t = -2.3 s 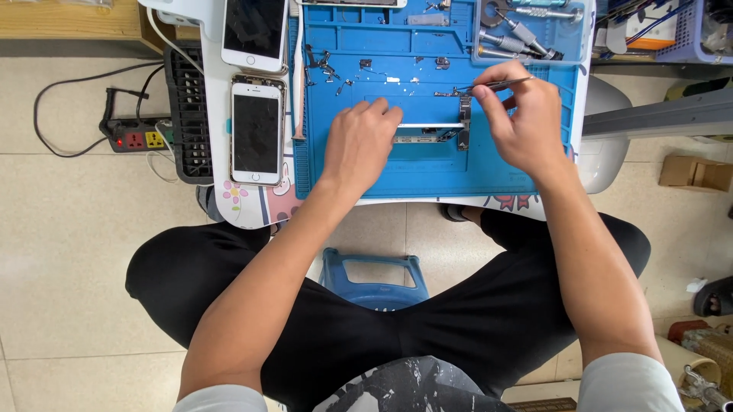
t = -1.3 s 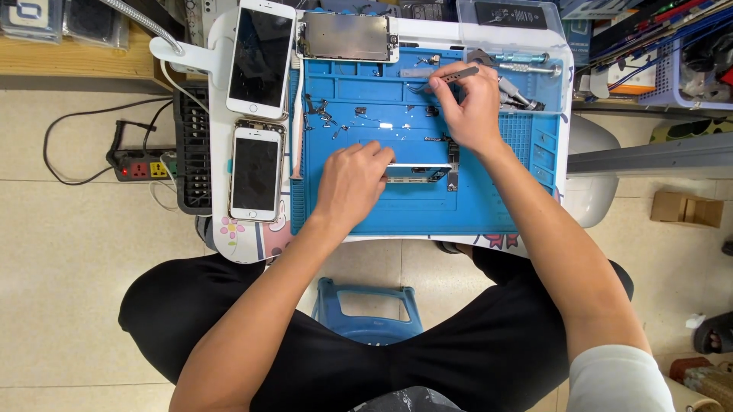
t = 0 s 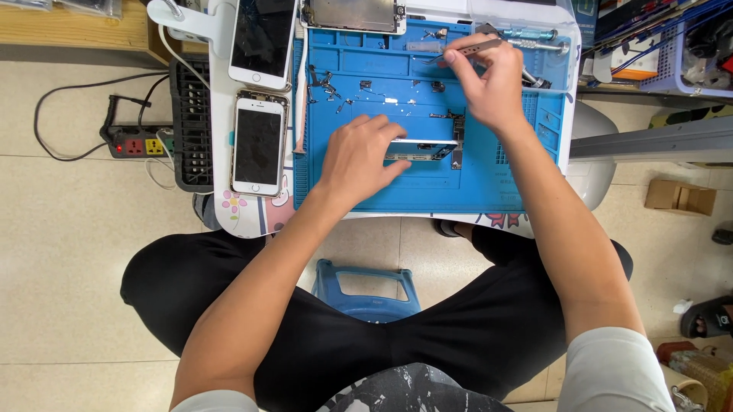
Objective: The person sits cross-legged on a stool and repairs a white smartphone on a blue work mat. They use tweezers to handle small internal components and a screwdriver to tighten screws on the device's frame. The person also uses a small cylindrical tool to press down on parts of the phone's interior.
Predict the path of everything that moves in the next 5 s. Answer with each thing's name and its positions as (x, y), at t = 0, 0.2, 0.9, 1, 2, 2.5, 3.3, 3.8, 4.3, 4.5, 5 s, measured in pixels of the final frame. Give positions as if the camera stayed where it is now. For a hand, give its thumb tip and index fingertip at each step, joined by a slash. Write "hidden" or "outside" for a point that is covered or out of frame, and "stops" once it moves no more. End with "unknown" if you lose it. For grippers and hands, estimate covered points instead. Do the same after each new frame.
curved metal tweezers: (470, 50) (494, 81) (470, 124) (467, 123) (460, 159) (458, 161) (453, 167) (453, 167) (460, 155) (476, 153) (438, 172)
left hand: (410, 163)/(403, 134) (420, 147)/(418, 118) (411, 144)/(415, 133) (411, 142)/(414, 139) (409, 141)/(414, 139) (410, 141)/(413, 138) (409, 141)/(412, 136) (409, 142)/(413, 137) (408, 140)/(413, 136) (411, 142)/(413, 137) (378, 155)/(396, 143)
right hand: (449, 49)/(440, 60) (471, 78)/(461, 85) (448, 126)/(441, 131) (446, 123)/(441, 128) (437, 148)/(435, 152) (434, 150)/(430, 157) (435, 154)/(427, 159) (432, 153)/(426, 159) (437, 147)/(431, 148) (455, 151)/(452, 148) (422, 168)/(419, 163)

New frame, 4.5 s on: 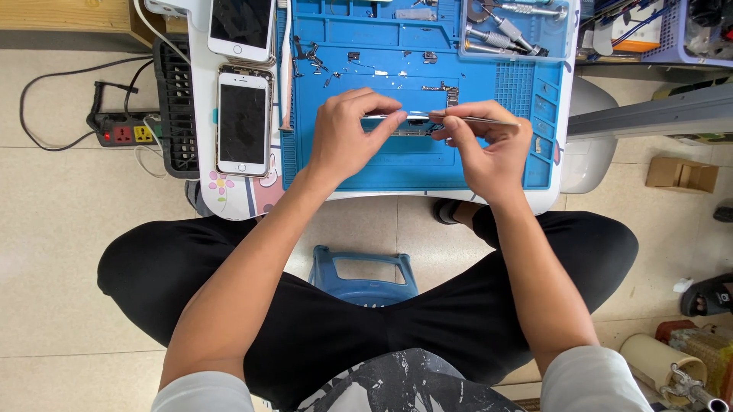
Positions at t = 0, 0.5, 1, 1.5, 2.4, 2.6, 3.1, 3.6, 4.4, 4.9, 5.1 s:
curved metal tweezers: (467, 119) (430, 145) (418, 139) (417, 140) (418, 140) (418, 140) (456, 156) (502, 123) (482, 146) stops
silver precision screwdriver: (511, 31) (511, 31) (511, 31) (511, 31) (511, 31) (511, 31) (511, 31) (511, 31) (511, 31) (506, 30) (521, 16)
left hand: (400, 112)/(402, 107) (368, 130)/(387, 115) (366, 122)/(385, 116) (367, 121)/(385, 118) (362, 122)/(380, 119) (362, 121)/(378, 119) (361, 119)/(380, 118) (369, 118)/(391, 114) stops
right hand: (446, 119)/(443, 116) (414, 141)/(411, 137) (401, 137)/(399, 136) (400, 137)/(400, 136) (401, 137)/(399, 140) (400, 137)/(399, 140) (441, 151)/(436, 150) (504, 131)/(520, 108) (538, 67)/(533, 70) (524, 40)/(526, 39) (539, 24)/(549, 17)

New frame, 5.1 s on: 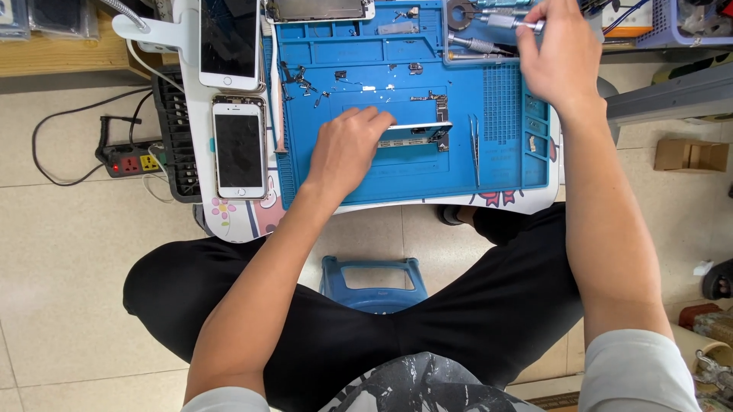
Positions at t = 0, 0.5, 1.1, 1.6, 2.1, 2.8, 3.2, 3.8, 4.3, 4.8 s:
silver phone housing: (404, 134) (404, 133) (392, 136) (389, 137) (390, 137) (389, 138) (385, 140) (379, 137) stops
silver precision screwdriver: (504, 21) (458, 102) (403, 120) (400, 121) (399, 123) (399, 123) (394, 127) hidden hidden hidden
left hand: (361, 132)/(386, 128) (366, 133)/(389, 124) (365, 132)/(378, 132) (369, 129)/(381, 127) (370, 126)/(380, 125) (369, 127)/(379, 128) (373, 137)/(377, 131) (371, 136)/(370, 115) (372, 137)/(365, 120) (364, 135)/(364, 124)
right hand: (523, 26)/(533, 19) (475, 83)/(472, 85) (400, 120)/(401, 123) (398, 123)/(399, 125) (397, 124)/(400, 126) (396, 125)/(399, 126) (394, 131)/(394, 132) (385, 122)/(390, 126) (385, 119)/(379, 117) (389, 118)/(376, 117)

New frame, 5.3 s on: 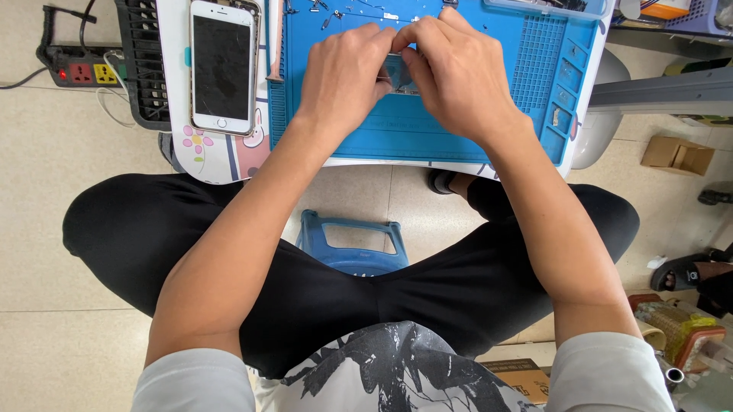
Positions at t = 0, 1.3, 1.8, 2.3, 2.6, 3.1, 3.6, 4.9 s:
silver phone housing: (399, 74) (421, 76) (425, 76) (423, 76) (423, 77) (424, 75) (423, 73) (435, 18)
silver precision screwdriver: hidden (529, 29) (541, 6) outside outside outside stops
left hand: (383, 78)/(382, 56) (388, 80)/(390, 69) (388, 78)/(390, 80) (388, 82)/(388, 82) (391, 83)/(389, 81) (387, 78)/(388, 78) (395, 79)/(397, 6) (434, 77)/(407, 41)
right hand: (416, 48)/(405, 50) outside/(552, 22) unknown

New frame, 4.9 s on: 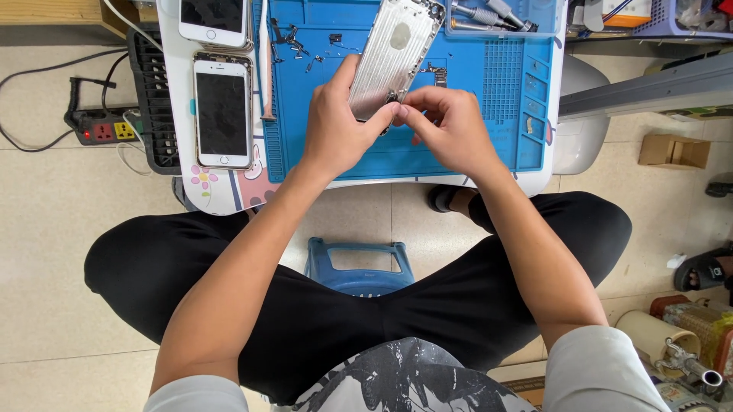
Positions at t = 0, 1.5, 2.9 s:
silver phone housing: (395, 55) (393, 98) (394, 97)
curved metal tweezers: hidden outside (436, 92)
left hand: (401, 102)/(374, 76) (355, 114)/(369, 102) (391, 84)/(398, 69)
right hand: (399, 110)/(399, 116) (458, 7)/outside (449, 92)/(436, 94)

